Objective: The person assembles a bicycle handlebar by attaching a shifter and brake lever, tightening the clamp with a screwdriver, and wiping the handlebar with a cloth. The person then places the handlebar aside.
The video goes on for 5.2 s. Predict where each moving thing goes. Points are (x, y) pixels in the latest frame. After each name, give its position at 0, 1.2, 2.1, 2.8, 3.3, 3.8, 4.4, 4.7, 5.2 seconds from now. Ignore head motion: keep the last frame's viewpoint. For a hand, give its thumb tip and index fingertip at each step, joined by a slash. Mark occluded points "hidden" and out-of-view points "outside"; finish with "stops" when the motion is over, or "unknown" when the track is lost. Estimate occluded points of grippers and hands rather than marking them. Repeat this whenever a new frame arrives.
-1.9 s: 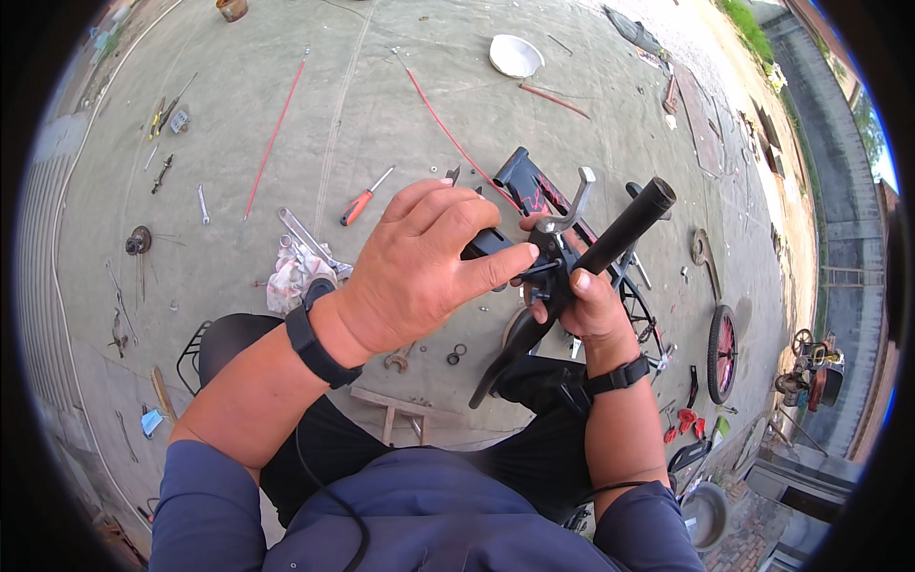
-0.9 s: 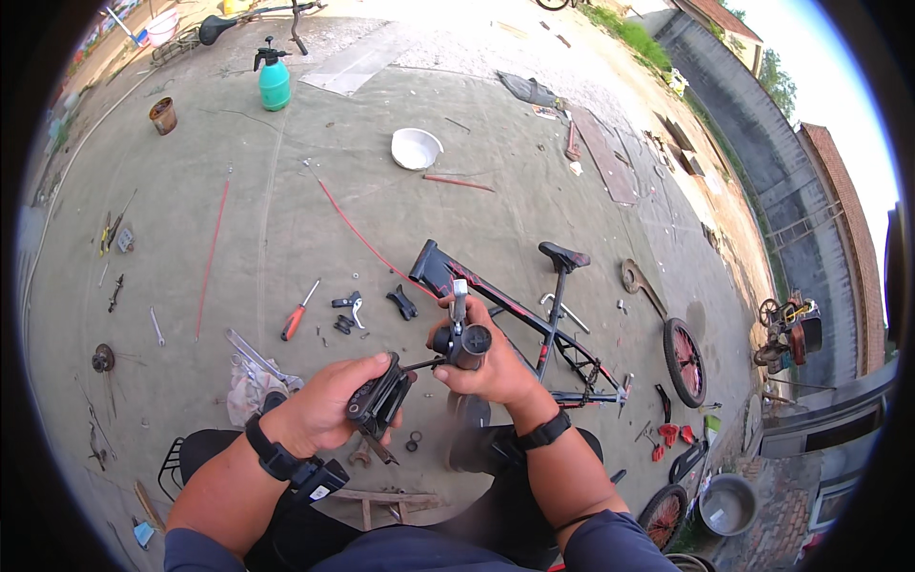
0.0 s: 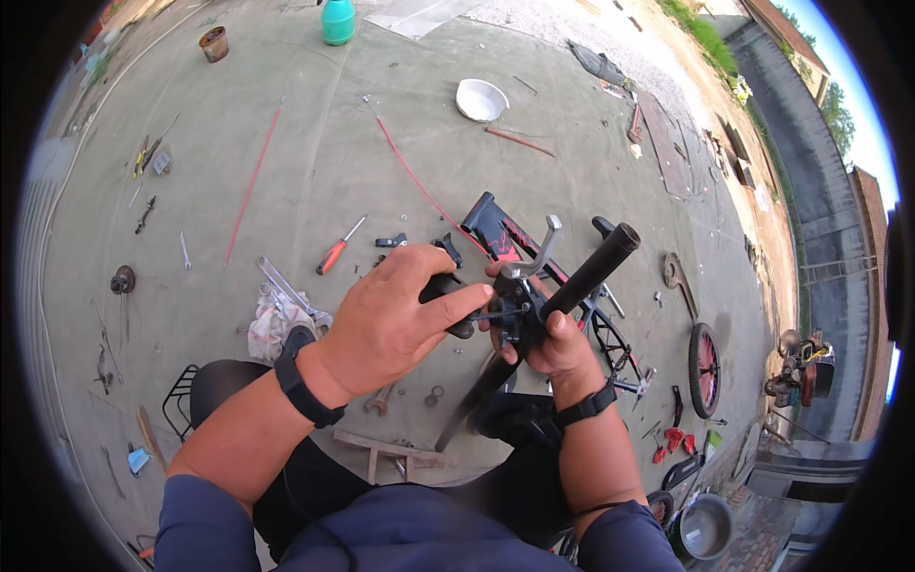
black handlebar with bell: (509, 355) (504, 370) (522, 346) (506, 355) (500, 360) (507, 358) (520, 346) (528, 329) (503, 356)
silver and black brake lever: (522, 276) (517, 294) (526, 283) (526, 273) (516, 277) (522, 272) (523, 287) (544, 277) (533, 270)
black folding hex multi-tool: (448, 300) (432, 334) (429, 337) (451, 308) (446, 300) (453, 312) (434, 338) (414, 335) (453, 317)
left hand: (431, 326)/(485, 290) (434, 286)/(461, 320) (435, 290)/(458, 324) (446, 338)/(473, 277) (443, 317)/(481, 293) (458, 336)/(475, 282) (439, 289)/(464, 334) (433, 281)/(456, 312) (447, 343)/(474, 286)
right hand: (563, 318)/(491, 267) (480, 354)/(508, 254) (492, 332)/(515, 248) (542, 321)/(503, 261) (541, 319)/(490, 268) (525, 318)/(501, 259) (487, 348)/(506, 258) (502, 331)/(527, 248) (551, 317)/(507, 254)

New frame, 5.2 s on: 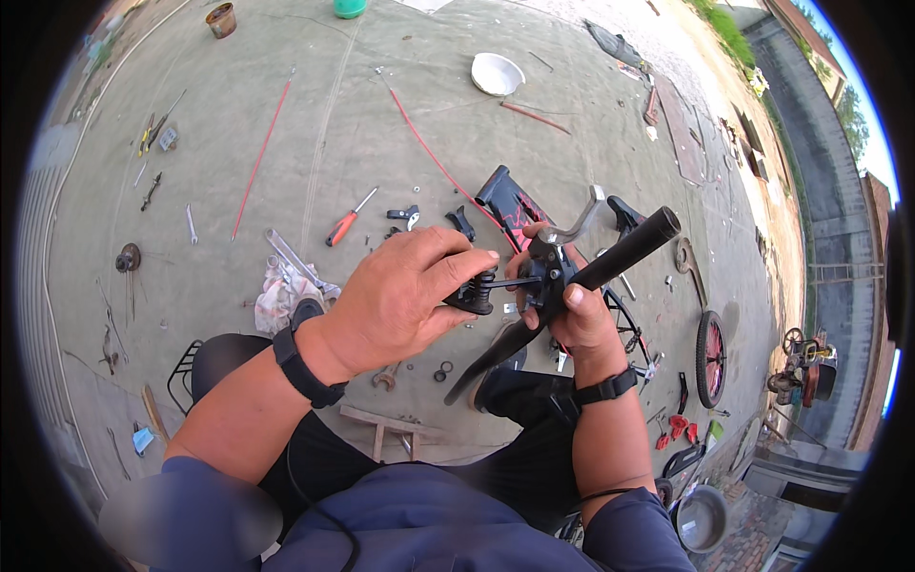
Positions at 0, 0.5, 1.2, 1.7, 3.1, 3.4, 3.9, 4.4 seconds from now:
black handlebar with bell: (520, 332) (515, 337) (528, 329) (535, 330) (527, 305) (502, 327) (468, 331) (476, 328)
silver and black brake lever: (553, 243) (538, 248) (541, 262) (543, 262) (571, 227) (519, 242) (466, 252) (458, 233)
black folding hex multi-tool: (472, 289) (466, 276) (449, 315) (448, 316) (427, 345) stops
left hand: (463, 317)/(494, 257) (462, 295)/(503, 269) (453, 267)/(482, 299) (458, 267)/(481, 302) (444, 301)/(429, 269) (499, 284)/(486, 234) (473, 258)/(458, 266) (480, 243)/(472, 227)
right hand: (572, 293)/(526, 227) (563, 293)/(511, 238) (504, 324)/(524, 228) (510, 315)/(532, 223) (616, 296)/(548, 198) (607, 284)/(498, 227) (554, 253)/(470, 247) (540, 269)/(453, 274)

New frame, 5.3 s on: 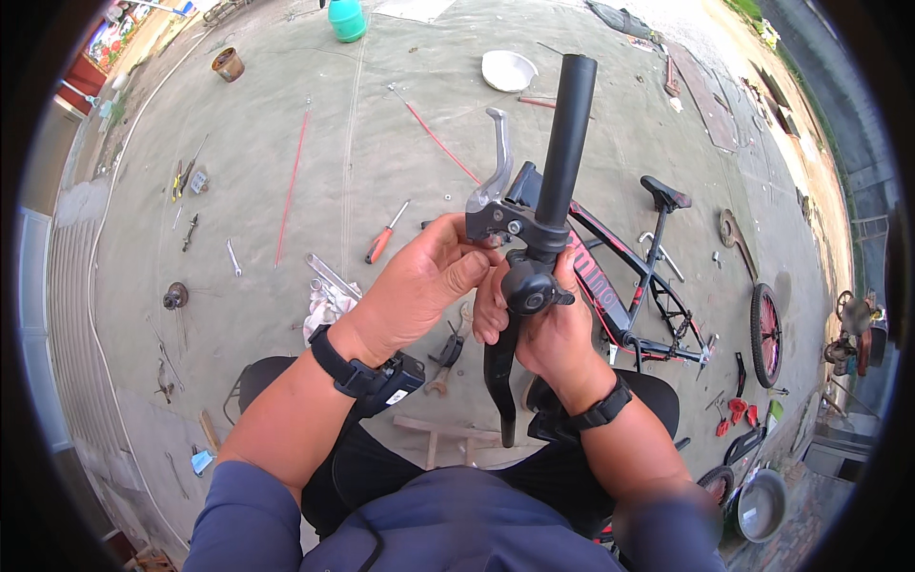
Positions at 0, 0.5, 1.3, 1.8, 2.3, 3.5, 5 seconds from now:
black handlebar with bell: (503, 343) (505, 284) (515, 319) (522, 320) (518, 322) (525, 328) (501, 302)
silver and black brake lever: (496, 214) (571, 172) (621, 224) (622, 233) (620, 219) (654, 194) (682, 194)
left hand: (482, 246)/(501, 230) (520, 318)/(498, 286) (510, 358)/(503, 324) (534, 361)/(524, 340) (528, 362)/(521, 334) (530, 371)/(525, 350) (491, 324)/(486, 296)
right hand: (579, 242)/(491, 276) (653, 211)/(566, 194) (647, 265)/(592, 229) (650, 254)/(596, 215) (646, 238)/(616, 206) (670, 206)/(643, 186) (692, 197)/(676, 193)

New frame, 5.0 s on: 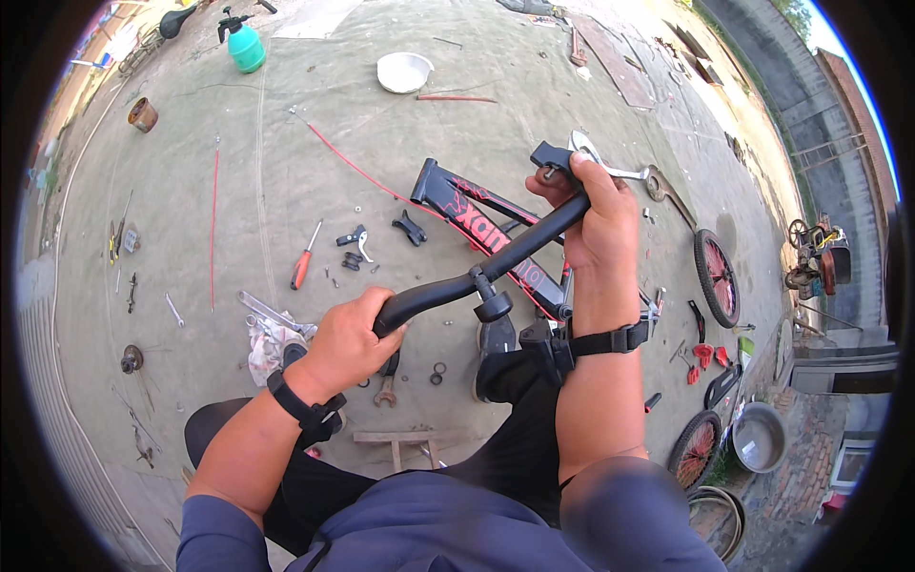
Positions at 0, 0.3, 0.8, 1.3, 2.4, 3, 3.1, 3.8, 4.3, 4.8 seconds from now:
black handlebar with bell: (407, 303) (417, 331) (429, 339) (405, 293) (411, 310) (416, 306) (412, 319) (401, 287) (411, 295) (406, 313)
silver and black brake lever: (569, 157) (575, 158) (590, 170) (582, 155) (616, 161) (584, 165) (653, 161) (700, 300) (653, 404) hidden
left hand: (402, 326)/(391, 300) (423, 373)/(418, 348) (433, 382)/(428, 363) (395, 325)/(387, 299) (411, 346)/(406, 322) (422, 325)/(399, 313) (417, 345)/(396, 335) (425, 322)/(408, 320) (434, 325)/(416, 323) (431, 367)/(434, 361)
right hand: (580, 157)/(563, 158) (584, 162)/(567, 160) (600, 175)/(578, 160) (593, 153)/(571, 150) (642, 166)/(604, 156) (596, 169)/(579, 153) (671, 170)/(635, 162) (702, 296)/(696, 295) (664, 382)/(664, 391) (556, 257)/(540, 192)

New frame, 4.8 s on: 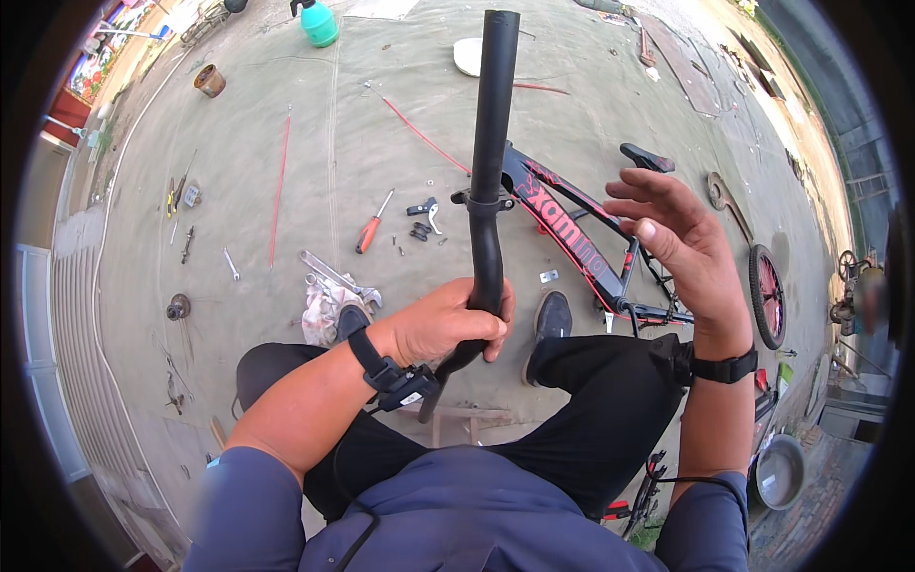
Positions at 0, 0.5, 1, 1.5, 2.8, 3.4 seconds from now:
black handlebar with bell: (488, 272) (525, 280) (599, 219) (571, 219) (438, 147) (358, 166)
left hand: (505, 327)/(507, 323) (496, 317)/(493, 303) (162, 167)/(178, 152) (189, 402)/(187, 398) (336, 530)/(322, 535) (412, 509)/(401, 499)
right hand: (640, 227)/(625, 170) (593, 201)/(557, 162) (647, 158)/(642, 135) (602, 137)/(589, 129) (397, 30)/(388, 50) (275, 46)/(272, 67)

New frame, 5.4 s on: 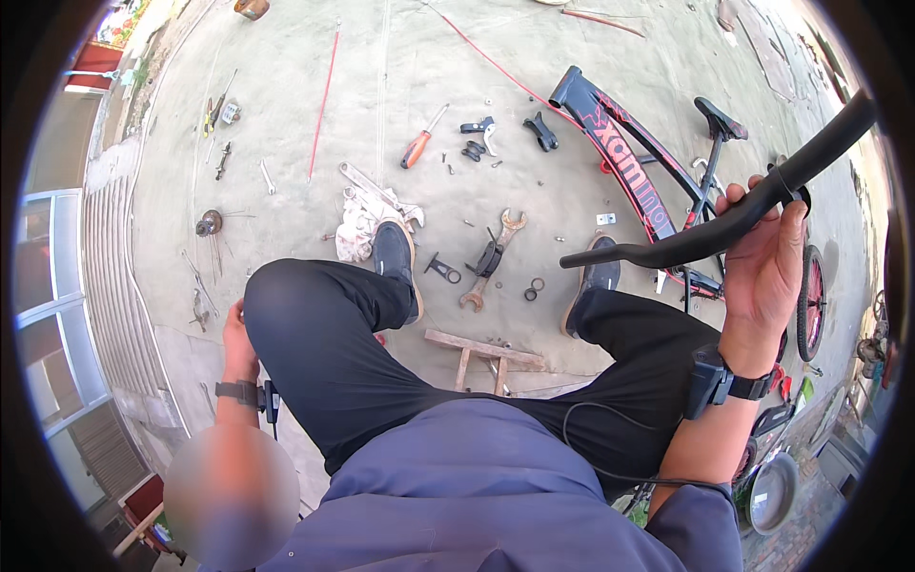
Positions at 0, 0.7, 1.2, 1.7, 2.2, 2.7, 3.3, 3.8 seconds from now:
black handlebar with bell: (701, 240) (677, 219) (641, 173) (643, 161) (669, 177) (679, 188) (667, 182) (663, 188)
orange-handled screwdriver: (423, 139) (423, 139) (422, 142) (416, 127) (423, 18) (567, 153) (578, 150) (585, 150)
left hand: (256, 312)/(247, 296) (407, 184)/(414, 163) (402, 183)/(413, 165) (405, 158)/(409, 146) (361, 27)/(384, 30) (478, 109)/(504, 141) (493, 110)/(519, 142) (516, 148)/(518, 140)
right hand: (800, 210)/(775, 176) (753, 177)/(732, 152) (737, 132)/(690, 101) (729, 128)/(680, 104) (749, 138)/(700, 104) (759, 144)/(719, 122) (745, 129)/(706, 115) (738, 129)/(702, 120)

